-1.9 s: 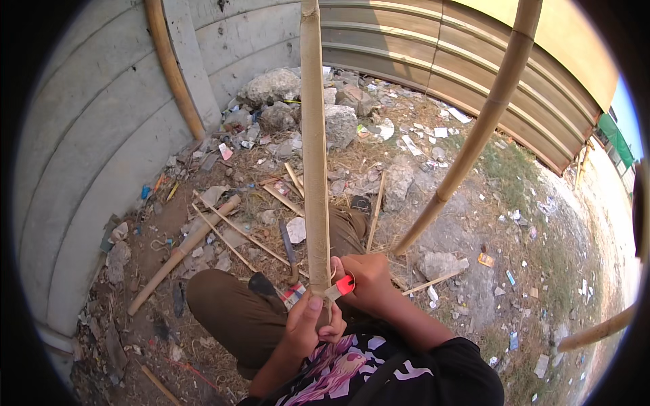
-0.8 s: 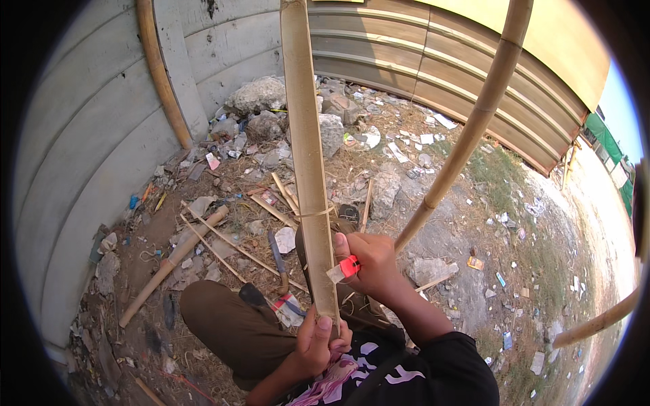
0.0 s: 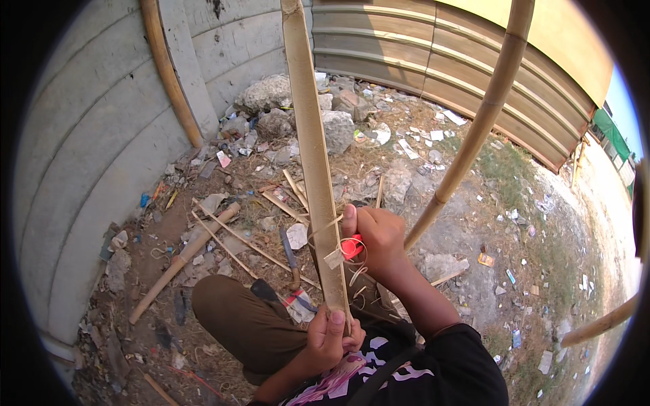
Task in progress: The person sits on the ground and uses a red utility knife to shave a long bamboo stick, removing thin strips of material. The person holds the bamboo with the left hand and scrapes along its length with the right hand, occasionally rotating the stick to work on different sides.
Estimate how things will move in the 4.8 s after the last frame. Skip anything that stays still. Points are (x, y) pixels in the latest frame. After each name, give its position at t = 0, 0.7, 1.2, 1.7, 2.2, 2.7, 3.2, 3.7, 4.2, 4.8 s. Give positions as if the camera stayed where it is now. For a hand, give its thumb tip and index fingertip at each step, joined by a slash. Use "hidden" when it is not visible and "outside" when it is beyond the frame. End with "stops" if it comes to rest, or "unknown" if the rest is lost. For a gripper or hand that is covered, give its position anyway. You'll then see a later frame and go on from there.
long split bamboo stick: (315, 167) (349, 145) (417, 163) (367, 155) (355, 159) (331, 159) (337, 156) (343, 150) (373, 157) (378, 159)
red utility knife: (350, 247) (377, 160) (459, 56) (381, 250) (367, 281) (360, 271) (368, 213) (375, 139) (401, 54) (388, 243)
left hand: (336, 315)/(352, 321) (354, 319)/(364, 320) (371, 322)/(374, 329) (347, 310)/(356, 316) (349, 310)/(352, 306) (348, 311)/(352, 306) (354, 316)/(356, 313) (358, 320)/(360, 314) (364, 321)/(365, 316) (352, 311)/(366, 327)
right hand: (347, 212)/(358, 232) (370, 142)/(374, 145) (444, 52)/(448, 69) (374, 231)/(385, 243) (370, 253)/(379, 270) (366, 236)/(373, 253) (370, 178)/(375, 200) (375, 111)/(378, 137) (393, 58)/(396, 70) (376, 220)/(386, 237)

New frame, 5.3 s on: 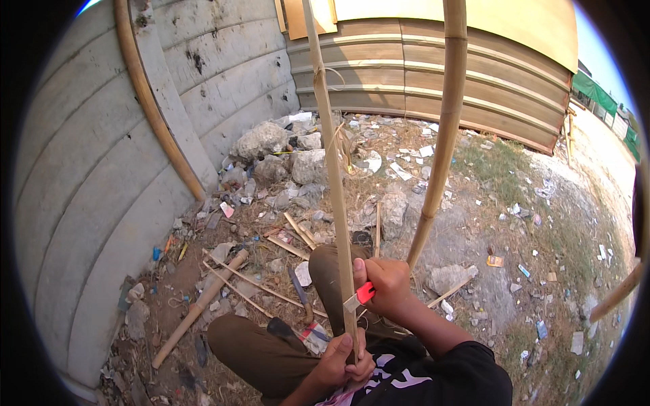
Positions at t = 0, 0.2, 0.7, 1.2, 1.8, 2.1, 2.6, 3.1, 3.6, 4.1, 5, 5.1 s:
long split bamboo stick: (337, 193) (355, 190) (391, 194) (307, 190) (355, 185) (362, 185) (363, 182) (326, 188) (320, 196) (346, 194) (362, 183) (358, 183)
red utility knife: (365, 292) (377, 256) (408, 101) (344, 278) (373, 210) (381, 141) (377, 79) (355, 277) (357, 318) (367, 226) (376, 102) (376, 115)
left hand: (343, 335)/(360, 354) (352, 338)/(366, 357) (367, 338)/(375, 355) (326, 324)/(343, 339) (350, 336)/(362, 353) (353, 339)/(365, 354) (355, 333)/(365, 348) (338, 330)/(349, 337) (338, 334)/(347, 332) (359, 342)/(363, 345) (354, 340)/(361, 338) (352, 339)/(359, 338)
right hand: (359, 263)/(370, 278) (369, 227)/(380, 245) (394, 97)/(400, 112) (342, 249)/(358, 262) (363, 188)/(375, 204) (372, 121)/(381, 136) (371, 81)/(376, 92) (346, 260)/(361, 270) (352, 292)/(365, 306) (359, 212)/(368, 225) (354, 115)/(371, 133) (353, 128)/(371, 144)

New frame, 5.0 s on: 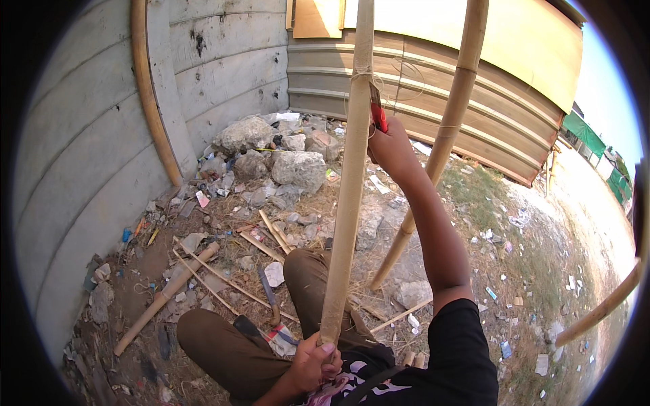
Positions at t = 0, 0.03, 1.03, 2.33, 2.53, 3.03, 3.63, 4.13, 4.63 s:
long split bamboo stick: (350, 193) (347, 193) (293, 202) (269, 207) (292, 205) (258, 208) (250, 205) (292, 204) (308, 220)
red utility knife: (379, 117) (376, 130) (328, 322) (316, 317) (318, 250) (309, 321) (295, 291) (309, 194) (328, 161)
left hand: (329, 346)/(336, 345) (327, 345)/(334, 345) (320, 342)/(322, 323) (300, 339)/(316, 349) (315, 343)/(329, 353) (290, 330)/(306, 340) (289, 331)/(304, 342) (312, 337)/(318, 345) (307, 354)/(317, 365)
right hand: (356, 126)/(368, 146) (352, 139)/(366, 157) (323, 296)/(335, 308) (312, 285)/(325, 299) (311, 233)/(321, 248) (303, 293)/(319, 305) (292, 261)/(305, 275) (307, 178)/(317, 193) (326, 167)/(337, 177)

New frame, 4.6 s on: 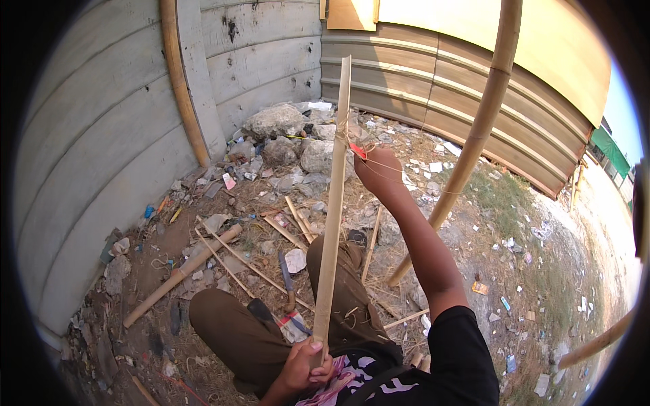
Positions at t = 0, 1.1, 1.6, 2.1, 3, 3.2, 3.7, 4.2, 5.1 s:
long split bamboo stick: (334, 208) (336, 268) (319, 286) (311, 287) (296, 292) (294, 295) (305, 286) (306, 287) (306, 279)
red utility knife: (359, 151) (347, 325) (333, 318) (317, 300) (307, 264) (306, 264) (343, 272) (326, 271) (316, 286)
left hand: (318, 343)/(326, 355) (330, 337)/(335, 348) (314, 357)/(319, 368) (290, 361)/(294, 372) (269, 374)/(276, 388) (268, 375)/(275, 388) (267, 375)/(274, 391) (270, 385)/(277, 403) (270, 381)/(278, 398)
right hand: (356, 157)/(366, 168) (344, 317)/(354, 326) (337, 312)/(341, 322) (326, 308)/(329, 309) (316, 271)/(319, 272) (314, 272)/(317, 274) (347, 278)/(347, 280) (331, 275)/(336, 279) (326, 282)/(328, 290)

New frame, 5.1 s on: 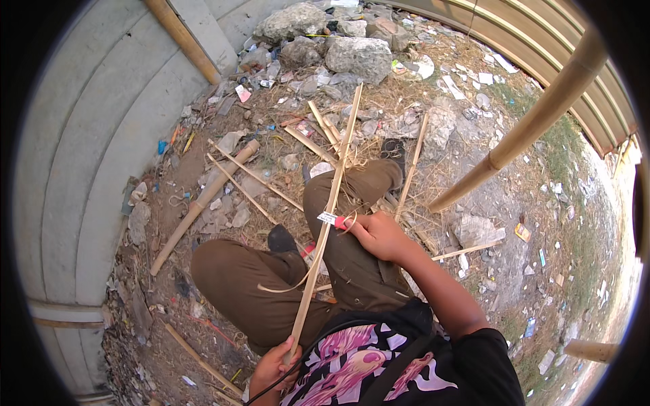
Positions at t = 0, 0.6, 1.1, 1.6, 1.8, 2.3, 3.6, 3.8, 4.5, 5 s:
red utility knife: (341, 222) (353, 201) (351, 203) (348, 207) (353, 206) (365, 217) (417, 170) (425, 210) (363, 196) (352, 177)
right hand: (354, 219)/(356, 227) (363, 205)/(368, 212) (358, 208)/(364, 213) (354, 209)/(358, 216) (359, 208)/(364, 216) (359, 187)/(358, 222) (409, 183)/(417, 186) (422, 214)/(432, 213) (369, 201)/(372, 196) (356, 185)/(360, 181)

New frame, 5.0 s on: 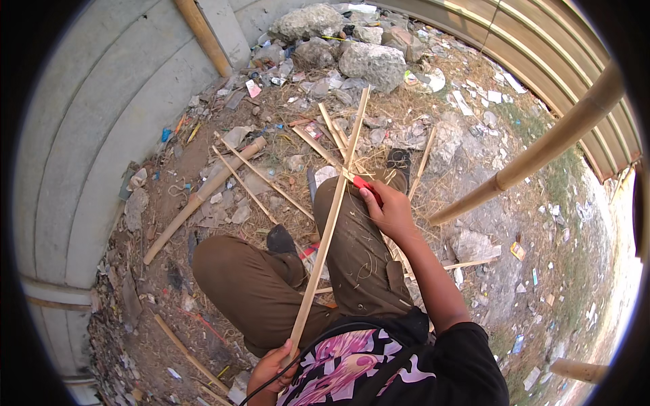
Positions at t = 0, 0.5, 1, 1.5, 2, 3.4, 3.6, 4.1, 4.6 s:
red utility knife: (363, 185) (372, 208) (359, 175) (403, 169) (370, 163) (352, 224) (352, 216) (350, 200) (366, 208)
right hand: (366, 193)/(370, 189) (373, 210)/(377, 208) (356, 180)/(362, 178) (403, 165)/(393, 177) (363, 168)/(371, 174) (354, 232)/(370, 233) (353, 225)/(370, 227) (358, 201)/(365, 220) (365, 214)/(376, 215)

